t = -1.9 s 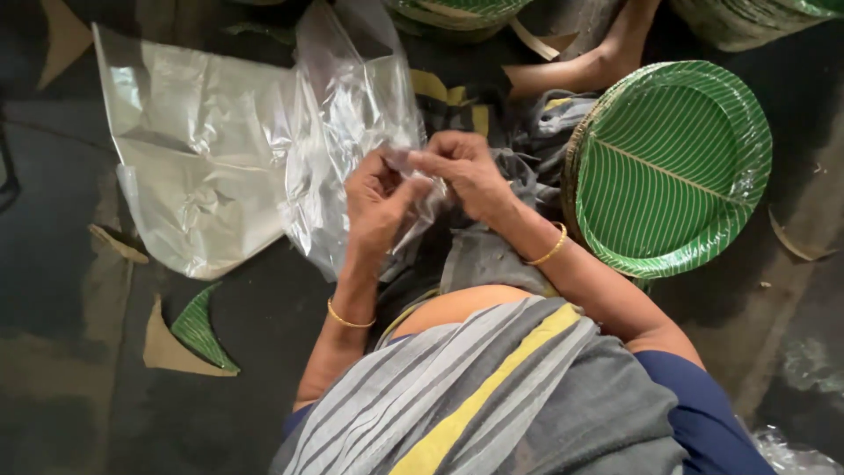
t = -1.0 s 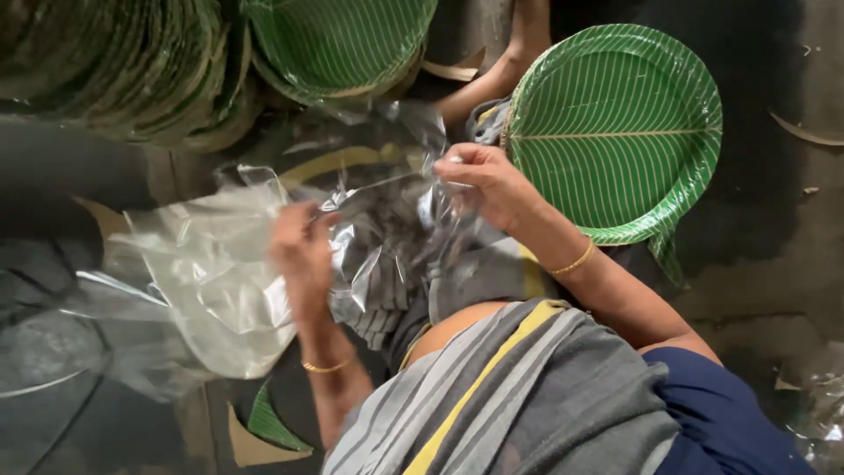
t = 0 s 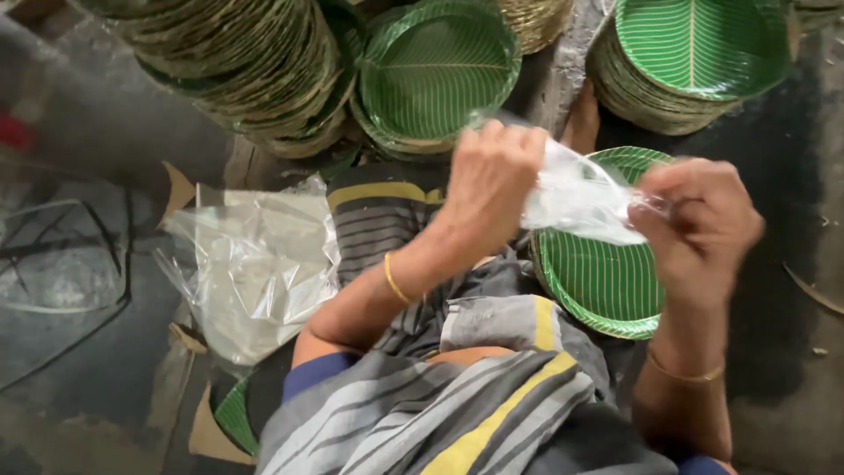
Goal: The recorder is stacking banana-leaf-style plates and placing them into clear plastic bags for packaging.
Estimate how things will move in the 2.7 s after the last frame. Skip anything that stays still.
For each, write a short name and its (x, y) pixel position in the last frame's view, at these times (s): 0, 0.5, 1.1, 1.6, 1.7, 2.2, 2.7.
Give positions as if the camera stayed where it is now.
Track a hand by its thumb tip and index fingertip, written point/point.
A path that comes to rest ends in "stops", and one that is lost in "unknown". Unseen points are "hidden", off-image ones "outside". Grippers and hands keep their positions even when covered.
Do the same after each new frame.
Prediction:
stack of green leaf-pattern plates: (609, 248) (609, 248) (609, 248) (609, 248) (609, 248) (609, 248) (605, 283)
clear plastic bag: (578, 191) (624, 156) (784, 185) (806, 207) (787, 213) (808, 152) (695, 153)
left hand: (544, 171)/(543, 145) (547, 183)/(549, 175) (591, 170)/(593, 137) (587, 185)/(591, 128) (574, 180)/(570, 143) (588, 130)/(592, 111) (535, 186)/(537, 181)
right hand: (624, 211)/(650, 173) (688, 205)/(687, 178) (694, 216)/(791, 174) (722, 242)/(814, 198) (733, 233)/(783, 209) (753, 235)/(776, 208) (688, 268)/(690, 250)

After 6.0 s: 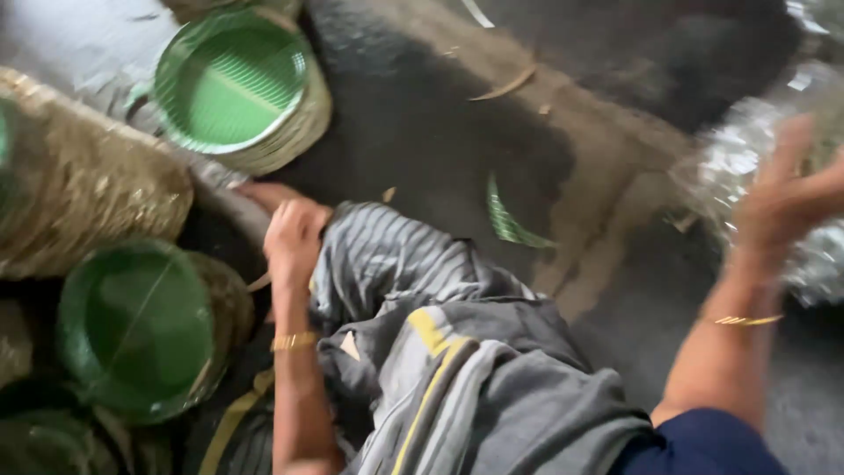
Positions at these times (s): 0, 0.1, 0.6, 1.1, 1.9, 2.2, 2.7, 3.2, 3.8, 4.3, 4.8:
stack of green leaf-pattern plates: (789, 201) (730, 247) stops
clear plastic bag: (778, 195) (725, 244) stops
stack of green leaf-pattern plates: (231, 79) (231, 79) (223, 111) (347, 269) (353, 291) (353, 291) (350, 302) (309, 303) (347, 269) (378, 242) (386, 247)
green leaf-pattern plate: hidden hidden hidden hidden (446, 164) (481, 140) (360, 289) (338, 275) hidden hidden hidden
few green leaf-pattern plates: (136, 327) (136, 327) (136, 327) (136, 327) (171, 328) (174, 332) (70, 368) (182, 338) (167, 362) (143, 337) (150, 323)
left hand: (320, 218)/(311, 210) (311, 179)/(295, 161) (229, 169)/(230, 170) (400, 296)/(381, 309) (248, 314)/(228, 316) (250, 324)/(234, 328) (62, 408)/(75, 412) (306, 366)/(293, 359) (296, 378)/(274, 395) (228, 370)/(209, 360) (443, 256)/(391, 219)
right hand: (719, 150)/(775, 122) (593, 181)/(621, 156) (415, 314)/(407, 290) (371, 281)/(362, 218) (512, 209)/(503, 168) (540, 194)/(547, 145) (430, 275)/(400, 258) (378, 283)/(366, 262) (425, 252)/(406, 215) (463, 240)/(460, 176) (450, 204)/(447, 185)

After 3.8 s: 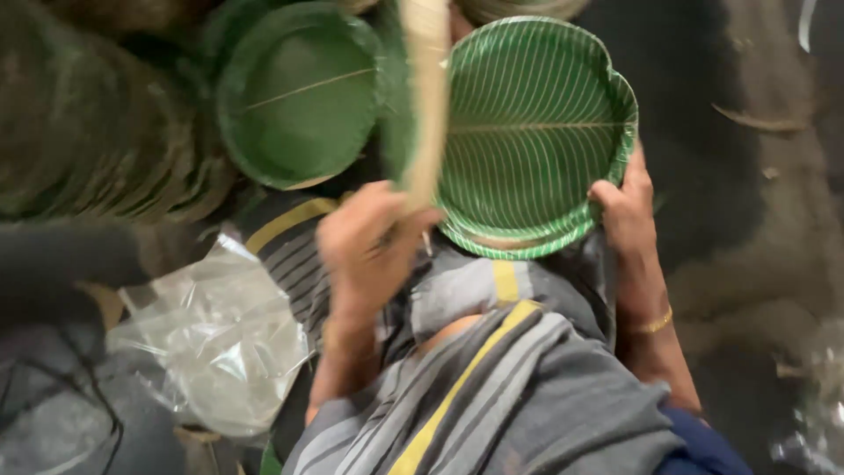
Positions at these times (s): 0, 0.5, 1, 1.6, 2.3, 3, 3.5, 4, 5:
stack of green leaf-pattern plates: (530, 142) (562, 139) (560, 150) (542, 141) (570, 141) (540, 144) (553, 143) (551, 167) (598, 164)
few green leaf-pattern plates: (415, 99) (296, 62) (415, 41) stops
left hand: (445, 209)/(416, 209) (315, 153)/(305, 132) (588, 198)/(572, 126) (584, 185)/(576, 119) (599, 207)/(604, 133) (602, 176)/(582, 113) (585, 176)/(590, 116) (549, 76)/(528, 69) outside
right hand: (594, 183)/(606, 133) (622, 198)/(676, 135) (639, 154)/(648, 134) (623, 153)/(616, 161) (652, 140)/(644, 150) (623, 172)/(619, 181) (626, 134)/(627, 134) (626, 178)/(649, 134) (628, 227)/(629, 195)

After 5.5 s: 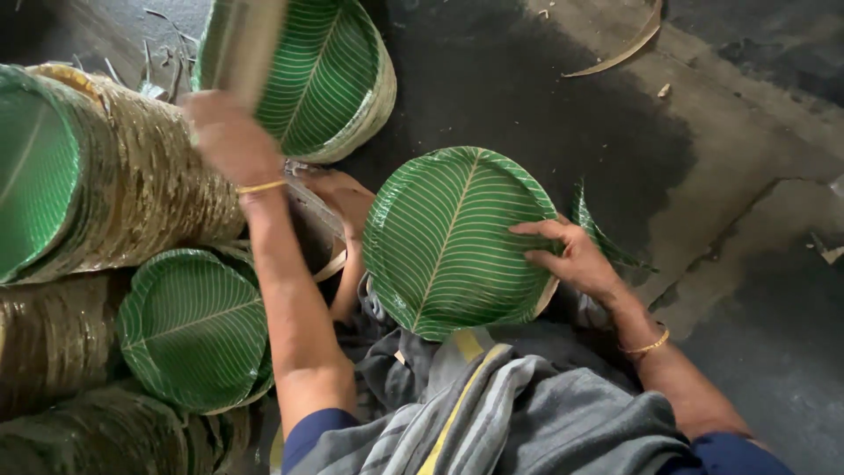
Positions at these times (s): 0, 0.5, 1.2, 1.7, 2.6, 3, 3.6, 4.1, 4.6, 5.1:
stack of green leaf-pattern plates: (460, 243) (450, 276) (400, 298) (390, 302) (380, 302) (392, 285) (399, 282) (422, 281) (463, 221) (466, 226)
bunch of green leaf-pattern plates: (244, 46) (436, 229) (370, 313) (363, 317) (363, 313) (361, 309) (355, 309) (373, 293) (461, 216) (468, 220)
left hand: (234, 116)/(205, 103) (477, 326)/(486, 298) (402, 336)/(388, 313) (352, 364)/(348, 342) (380, 344)/(374, 328) (368, 352)/(354, 333) (371, 364)/(349, 338) (433, 334)/(400, 317) (386, 311)/(388, 282) (422, 262)/(413, 252)
right hand: (526, 257)/(512, 231) (517, 237)/(507, 235) (411, 305)/(391, 277) (403, 343)/(382, 278) (406, 343)/(391, 284) (407, 303)/(391, 269) (423, 313)/(401, 264) (442, 294)/(418, 240) (528, 154)/(502, 140) (527, 211)/(515, 172)

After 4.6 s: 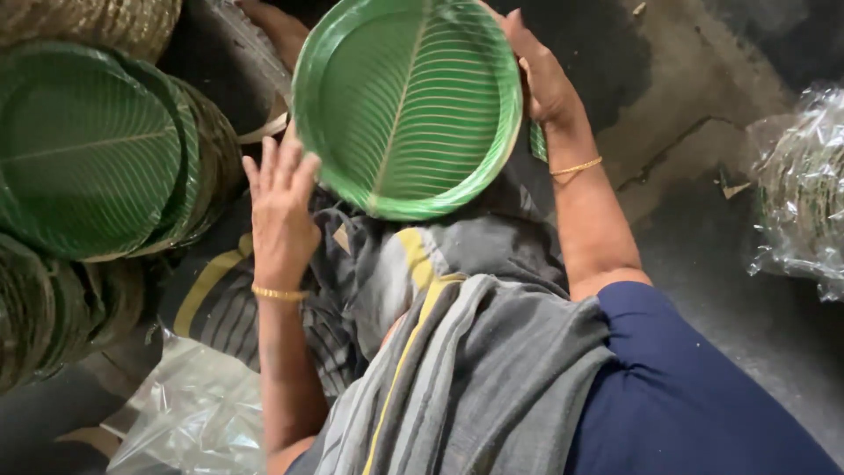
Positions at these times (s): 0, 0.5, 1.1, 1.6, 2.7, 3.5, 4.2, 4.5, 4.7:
stack of green leaf-pattern plates: (409, 106) (412, 116) (434, 110) (369, 132) (361, 138) stops
clear plastic bag: hidden hidden hidden hidden (252, 430) (220, 442) (241, 358) (230, 361) (222, 368)
left hand: (304, 193)/(311, 156) (351, 154)/(342, 143) (354, 78)/(353, 90) (313, 215)/(312, 211) (295, 397)/(285, 404) (237, 398)/(234, 400) (213, 418)/(211, 421) (243, 361)/(233, 365) (246, 351)/(229, 354)
right hand: (496, 35)/(468, 16) (477, 113)/(472, 67) (379, 172)/(375, 95) (376, 204)/(330, 148) (294, 384)/(246, 382) outside/(158, 461) (236, 308)/(232, 306) (250, 307)/(252, 300) (232, 311)/(233, 311)

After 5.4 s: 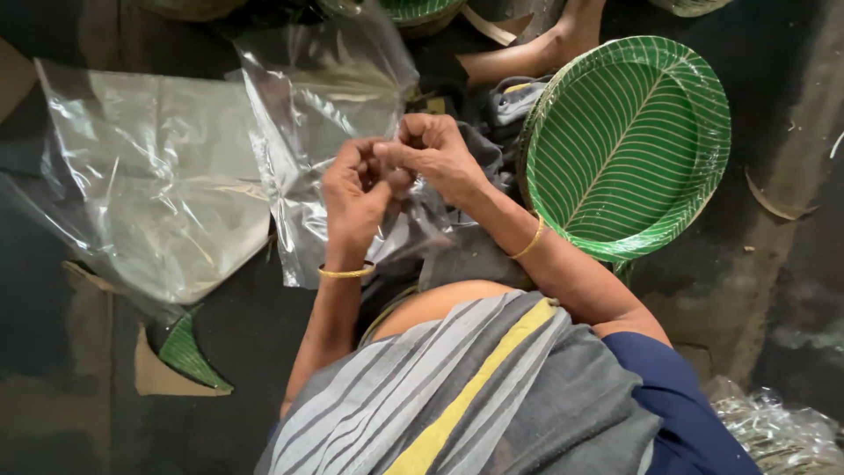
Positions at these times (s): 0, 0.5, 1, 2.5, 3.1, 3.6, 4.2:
clear plastic bag: (340, 152) (380, 157) (401, 150) (485, 101) (634, 150) (629, 104) (760, 19)
clear plastic bag: (316, 172) (91, 136) (173, 174) (173, 174) hidden hidden hidden
left hand: (395, 174)/(381, 147) (83, 199)/(99, 206) (439, 154)/(426, 152) (406, 26)/(417, 33) (582, 55)/(635, 26) (545, 97)/(537, 77) outside
right hand: (385, 148)/(404, 155) (440, 129)/(445, 128) (438, 128)/(438, 141) (576, 119)/(564, 137) (709, 146)/(737, 121) (698, 109)/(732, 131) (814, 137)/outside

